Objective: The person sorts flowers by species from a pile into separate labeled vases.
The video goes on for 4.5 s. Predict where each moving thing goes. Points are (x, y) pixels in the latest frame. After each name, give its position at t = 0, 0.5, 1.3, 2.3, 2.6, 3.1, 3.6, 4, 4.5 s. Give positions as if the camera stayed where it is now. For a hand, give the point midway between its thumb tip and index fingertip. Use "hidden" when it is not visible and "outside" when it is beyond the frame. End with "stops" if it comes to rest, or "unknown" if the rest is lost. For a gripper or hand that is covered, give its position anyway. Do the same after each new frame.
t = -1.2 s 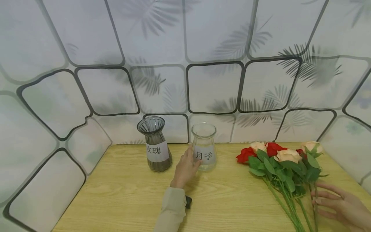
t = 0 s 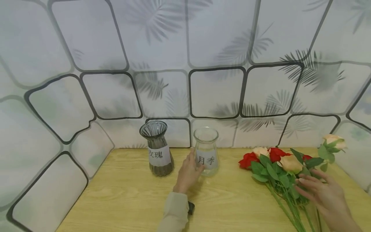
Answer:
small peach rose: (321, 160) (317, 152) (312, 148) (293, 147) (290, 145) (284, 140) (280, 136) (278, 131) (267, 121)
right hand: (304, 172) (295, 166) (288, 157) (268, 149) (265, 147) (257, 140) (253, 136) (248, 132) (238, 128)

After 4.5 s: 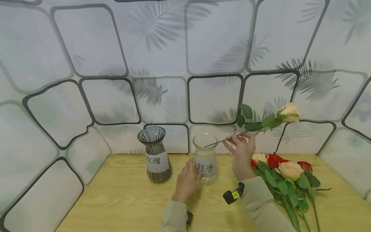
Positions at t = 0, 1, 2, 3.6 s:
small peach rose: (265, 127) (222, 135) (218, 134) (218, 134)
right hand: (236, 134) (216, 140) (235, 157) (293, 174)

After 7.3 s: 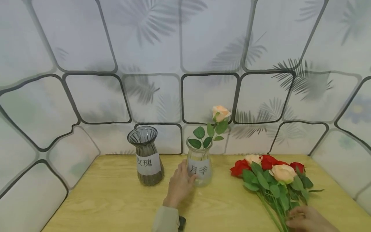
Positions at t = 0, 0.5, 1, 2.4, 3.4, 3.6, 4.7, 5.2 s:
large peach rose: hidden hidden hidden (297, 172) (291, 160) (285, 155) (266, 145) (265, 142)

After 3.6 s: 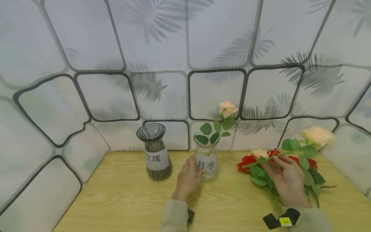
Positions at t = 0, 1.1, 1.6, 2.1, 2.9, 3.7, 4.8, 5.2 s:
large peach rose: (293, 151) (273, 141) (272, 138) (267, 131) (241, 122) (221, 124) (221, 128) (221, 128)
right hand: (277, 154) (253, 143) (249, 140) (241, 137) (224, 133) (213, 136) (221, 147) (231, 153)

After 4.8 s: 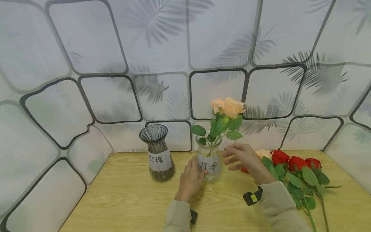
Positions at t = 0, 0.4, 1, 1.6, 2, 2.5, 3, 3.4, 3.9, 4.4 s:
right hand: (223, 148) (233, 154) (249, 159) (266, 165) (276, 171) (284, 179) (293, 189) (291, 193) (288, 196) (288, 201)

